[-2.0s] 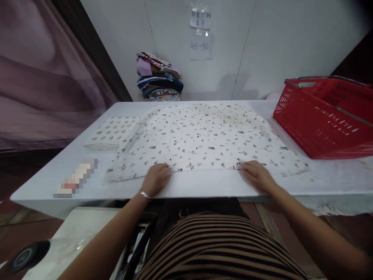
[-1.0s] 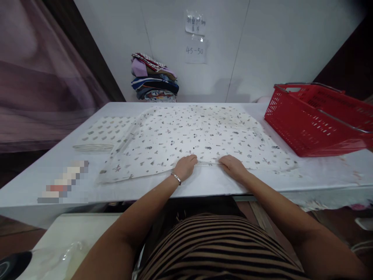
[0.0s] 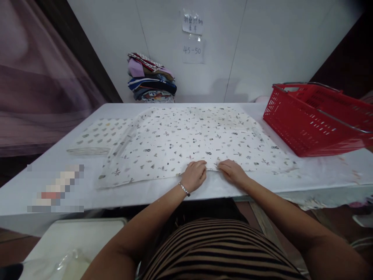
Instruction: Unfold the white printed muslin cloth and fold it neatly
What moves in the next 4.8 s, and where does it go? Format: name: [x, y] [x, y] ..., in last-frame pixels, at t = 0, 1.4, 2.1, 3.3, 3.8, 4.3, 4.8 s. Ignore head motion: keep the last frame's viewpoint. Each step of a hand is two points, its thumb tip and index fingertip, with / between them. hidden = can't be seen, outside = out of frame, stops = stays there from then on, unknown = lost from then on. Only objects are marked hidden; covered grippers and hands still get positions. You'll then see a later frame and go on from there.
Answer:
left hand: [204, 172]/[206, 172] [205, 173]/[207, 173] [197, 173]/[201, 173] [167, 172]/[173, 168] [175, 176]/[178, 175] [177, 171]/[179, 171] [174, 180]/[176, 182]
right hand: [221, 171]/[216, 169] [216, 174]/[212, 170] [221, 173]/[214, 172] [196, 172]/[192, 172] [196, 170]/[190, 169] [195, 171]/[190, 170] [191, 176]/[187, 176]

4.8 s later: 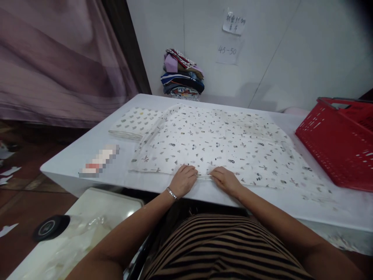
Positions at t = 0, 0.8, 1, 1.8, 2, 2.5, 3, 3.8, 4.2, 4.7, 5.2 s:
left hand: [197, 178]/[198, 180] [197, 177]/[199, 177] [196, 178]/[198, 178] [196, 179]/[198, 179] [195, 181]/[196, 183] [198, 182]/[194, 183] [195, 173]/[195, 172] [194, 163]/[195, 166] [200, 168]/[202, 169] [212, 171]/[211, 172] [210, 176]/[211, 176]
right hand: [213, 178]/[209, 176] [217, 176]/[213, 175] [215, 177]/[211, 177] [217, 182]/[211, 181] [215, 185]/[212, 187] [206, 131]/[206, 126] [204, 131]/[204, 127] [221, 176]/[217, 172] [225, 162]/[221, 162] [223, 169]/[219, 166] [227, 177]/[220, 172]

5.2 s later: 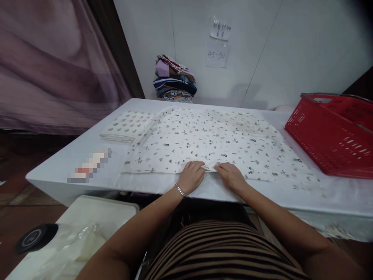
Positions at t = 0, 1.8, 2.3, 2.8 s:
white printed muslin cloth: [214, 141] [206, 132] [206, 131] [203, 133]
right hand: [220, 172]/[213, 169] [192, 116]/[195, 114] [189, 117]/[192, 114] [187, 137]/[187, 131]

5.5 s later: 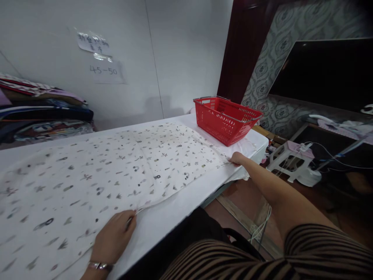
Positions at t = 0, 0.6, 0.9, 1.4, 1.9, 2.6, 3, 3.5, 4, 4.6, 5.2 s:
left hand: [134, 217]/[135, 217] [137, 220]/[139, 219] [138, 222]/[140, 221] [173, 194]/[173, 191] [177, 189]/[177, 193] [173, 182]/[172, 185] [174, 192]/[175, 193] [173, 186]/[173, 183] [172, 190]/[174, 191] [170, 188]/[173, 188] [175, 193]/[175, 194]
right hand: [226, 160]/[230, 162] [235, 156]/[233, 154] [234, 157]/[233, 155] [226, 163]/[222, 164] [226, 165]/[222, 165] [226, 161]/[222, 161] [226, 165]/[222, 165] [222, 160]/[220, 161] [223, 161]/[221, 162] [222, 161]/[220, 163] [229, 165]/[223, 164]

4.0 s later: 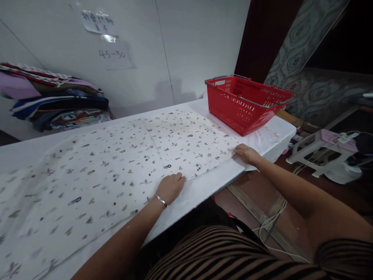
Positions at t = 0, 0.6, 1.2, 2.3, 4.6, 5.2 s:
white printed muslin cloth: [133, 154] [133, 154] [132, 154] [131, 151] [147, 153] [145, 157]
left hand: [180, 180]/[181, 181] [177, 178]/[181, 178] [183, 183]/[182, 184] [182, 182]/[183, 182] [170, 151]/[171, 154] [154, 141]/[156, 143]
right hand: [235, 152]/[233, 154] [235, 153]/[232, 154] [242, 158]/[235, 156] [250, 149]/[247, 152] [196, 118]/[197, 118] [174, 125]/[176, 129]

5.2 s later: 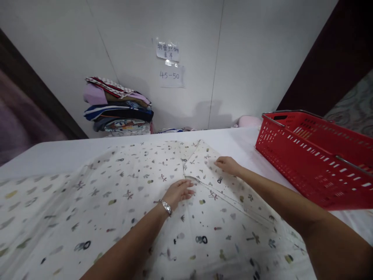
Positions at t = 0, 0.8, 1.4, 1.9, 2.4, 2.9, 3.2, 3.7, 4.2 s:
left hand: [191, 181]/[191, 182] [190, 170]/[189, 170] [190, 165]/[188, 165] [191, 173]/[190, 175] [193, 179]/[192, 183] [191, 180]/[193, 181] [190, 186]/[188, 175] [189, 185]/[186, 172] [183, 189]/[177, 174]
right hand: [216, 162]/[217, 166] [196, 164]/[193, 162] [191, 170]/[192, 170] [224, 142]/[221, 144] unknown

